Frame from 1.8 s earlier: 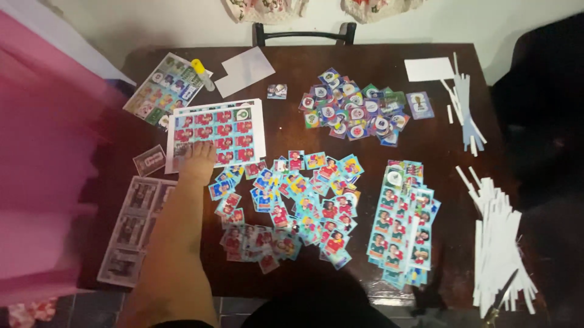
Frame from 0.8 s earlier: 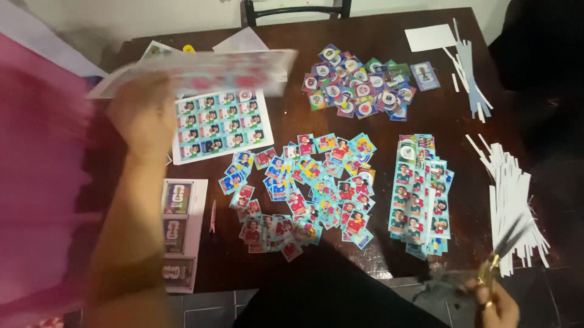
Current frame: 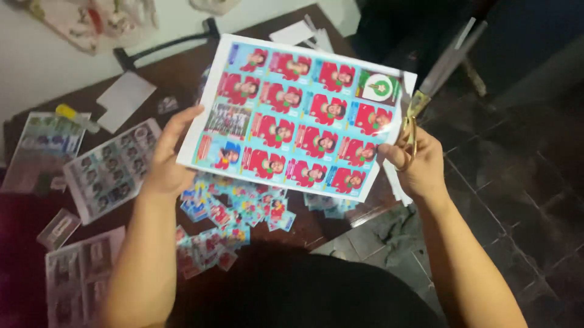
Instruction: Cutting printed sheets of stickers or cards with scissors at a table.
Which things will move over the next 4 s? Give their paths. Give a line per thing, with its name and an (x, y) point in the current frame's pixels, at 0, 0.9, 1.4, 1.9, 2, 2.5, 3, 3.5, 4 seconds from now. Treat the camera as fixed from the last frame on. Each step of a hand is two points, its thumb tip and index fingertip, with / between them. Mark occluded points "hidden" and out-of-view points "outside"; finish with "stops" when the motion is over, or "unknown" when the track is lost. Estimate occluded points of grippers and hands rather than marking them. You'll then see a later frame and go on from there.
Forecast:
sticker sheet of red-shirted players: (294, 118) (353, 121) (308, 111) (334, 120) (336, 118) (342, 117) (339, 117) (335, 117) (329, 126)
gold-handled scissors: (420, 100) (487, 85) (423, 214) (429, 199) (434, 199) (438, 203) (433, 202) (432, 201) (436, 193)
left hand: (202, 145)/(199, 114) (289, 157)/(288, 135) (276, 156)/(267, 132) (287, 155)/(285, 132) (288, 154)/(286, 131) (294, 152)/(291, 128) (291, 154)/(287, 129) (290, 156)/(286, 131) (284, 159)/(281, 135)
right hand: (381, 150)/(385, 141) (448, 136)/(451, 125) (428, 240)/(426, 241) (437, 236)/(427, 233) (443, 239)/(428, 236) (449, 245)/(433, 243) (433, 240)/(433, 245) (432, 238)/(433, 244) (458, 234)/(436, 236)

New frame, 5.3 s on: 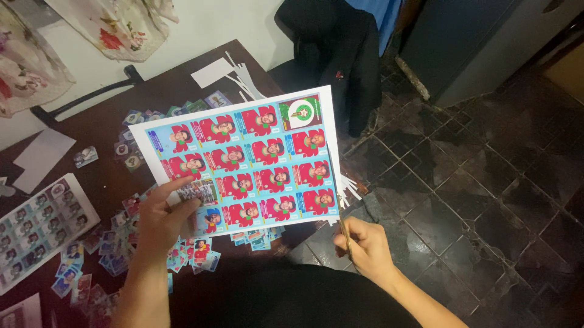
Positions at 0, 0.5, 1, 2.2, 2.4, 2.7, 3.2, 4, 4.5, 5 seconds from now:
sticker sheet of red-shirted players: (245, 167) (249, 181) (252, 185) (264, 198) (257, 198) (222, 174) (294, 200) (308, 188) (277, 165) (279, 182)
gold-handled scissors: (339, 205) (341, 200) (338, 196) (322, 188) (318, 190) (349, 179) (386, 153) (417, 152) (395, 149) (435, 122)
left hand: (196, 204)/(191, 182) (201, 210)/(198, 189) (201, 215)/(201, 194) (231, 219)/(232, 200) (225, 221)/(225, 203) (195, 206)/(189, 189) (251, 227)/(257, 215) (254, 237)/(251, 226) (225, 200)/(230, 190) (217, 195)/(226, 181)
right hand: (334, 238)/(340, 242) (338, 237)/(330, 230) (331, 227)/(337, 230) (316, 198)/(316, 207) (315, 202)/(320, 210) (340, 198)/(344, 208) (366, 176)/(355, 161) (380, 193)/(373, 167) (393, 189)/(376, 186) (386, 151)/(397, 147)

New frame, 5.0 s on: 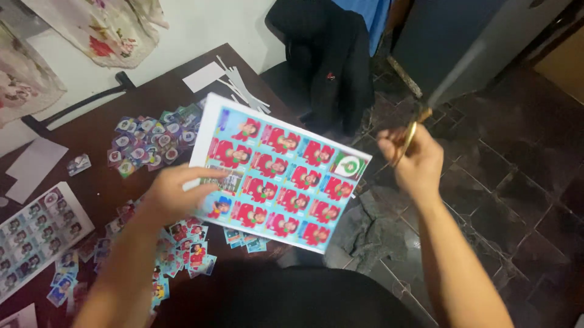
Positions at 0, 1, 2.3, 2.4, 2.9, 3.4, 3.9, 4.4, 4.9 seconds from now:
sticker sheet of red-shirted players: (274, 178) (249, 103) (252, 103) (252, 103) (250, 104) (248, 105) (245, 107) (246, 129) (258, 138)
gold-handled scissors: (423, 114) (360, 144) (344, 203) (344, 203) (343, 203) (342, 203) (341, 204) (333, 206) (338, 203)
left hand: (213, 191)/(222, 177) (228, 169)/(221, 145) (228, 171)/(219, 146) (227, 171)/(218, 146) (226, 171)/(217, 147) (225, 172)/(216, 147) (224, 173)/(215, 147) (224, 186)/(217, 160) (234, 198)/(227, 175)
right hand: (378, 145)/(388, 140) (349, 180)/(351, 182) (344, 250)/(344, 241) (345, 250)/(345, 241) (345, 251)/(345, 243) (340, 245)/(344, 244) (337, 243)/(344, 245) (348, 245)/(344, 246) (337, 238)/(338, 237)

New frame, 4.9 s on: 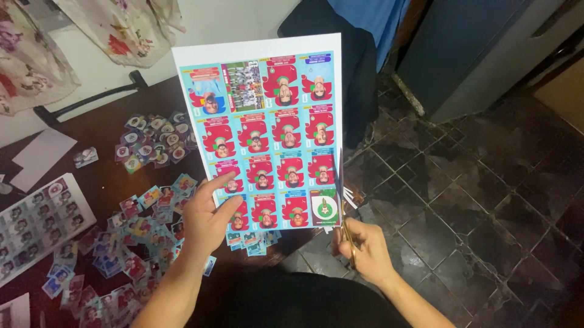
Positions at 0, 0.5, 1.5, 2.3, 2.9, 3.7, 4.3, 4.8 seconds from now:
sticker sheet of red-shirted players: (266, 141) (264, 140) (280, 162) (279, 164) (283, 178) (286, 185) (286, 198) (254, 190)
gold-handled scissors: (342, 210) (343, 211) (348, 203) (349, 201) (352, 184) (354, 178) (335, 180) (341, 157)
left hand: (240, 199)/(234, 175) (239, 199)/(233, 176) (247, 213)/(245, 191) (245, 215)/(243, 195) (246, 224)/(245, 204) (247, 227)/(247, 207) (258, 236)/(258, 215) (226, 225)/(228, 206)
right hand: (340, 245)/(340, 243) (335, 243)/(341, 245) (342, 235)/(339, 230) (337, 231)/(336, 231) (342, 221)/(332, 207) (339, 211)/(333, 204) (328, 199)/(330, 209) (331, 178)/(340, 183)

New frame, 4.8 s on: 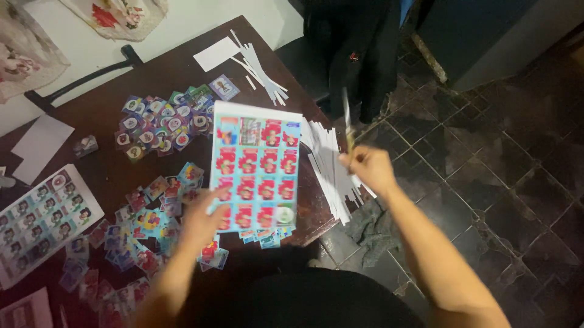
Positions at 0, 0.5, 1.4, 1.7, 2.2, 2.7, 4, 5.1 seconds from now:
sticker sheet of red-shirted players: (256, 170) (269, 177) (245, 119) (255, 129) (254, 130) (255, 130) (246, 134) (259, 160)
gold-handled scissors: (349, 135) (347, 106) (373, 216) (365, 213) (365, 214) (365, 215) (358, 211) (357, 211)
left hand: (229, 207)/(230, 188) (202, 186)/(220, 174) (213, 187)/(210, 167) (216, 193)/(214, 173) (216, 197)/(213, 177) (215, 198)/(212, 179) (208, 199)/(206, 179) (217, 213)/(218, 195)
right hand: (339, 158)/(348, 163) (342, 146)/(352, 144) (366, 253)/(371, 247) (362, 258)/(366, 247) (366, 261)/(364, 251) (364, 262)/(364, 250) (355, 254)/(362, 255) (355, 244)/(354, 246)

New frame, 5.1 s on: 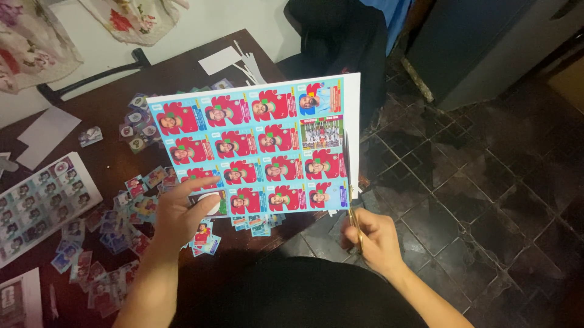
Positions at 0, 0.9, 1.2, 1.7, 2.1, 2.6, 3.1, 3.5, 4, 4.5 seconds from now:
sticker sheet of red-shirted players: (258, 150) (269, 168) (268, 170) (268, 167) (267, 178) (274, 187) (267, 163) (287, 140) (275, 105) (270, 94)
gold-handled scissors: (349, 200) (354, 190) (352, 188) (350, 187) (342, 180) (324, 182) (353, 104) (366, 105) (377, 166) (353, 208)
left hand: (216, 199)/(217, 182) (221, 208)/(223, 192) (222, 210)/(224, 194) (222, 207)/(225, 192) (226, 212)/(228, 196) (244, 217)/(245, 202) (215, 184)/(224, 170) (224, 156)/(232, 140) (248, 168)/(249, 147) (247, 163)/(246, 140)
right hand: (347, 230)/(346, 234) (351, 219)/(340, 213) (348, 219)/(343, 218) (343, 214)/(339, 215) (336, 203)/(334, 207) (320, 193)/(321, 200) (337, 148)/(351, 134) (342, 145)/(345, 137) (366, 201)/(363, 197) (351, 248)/(351, 244)

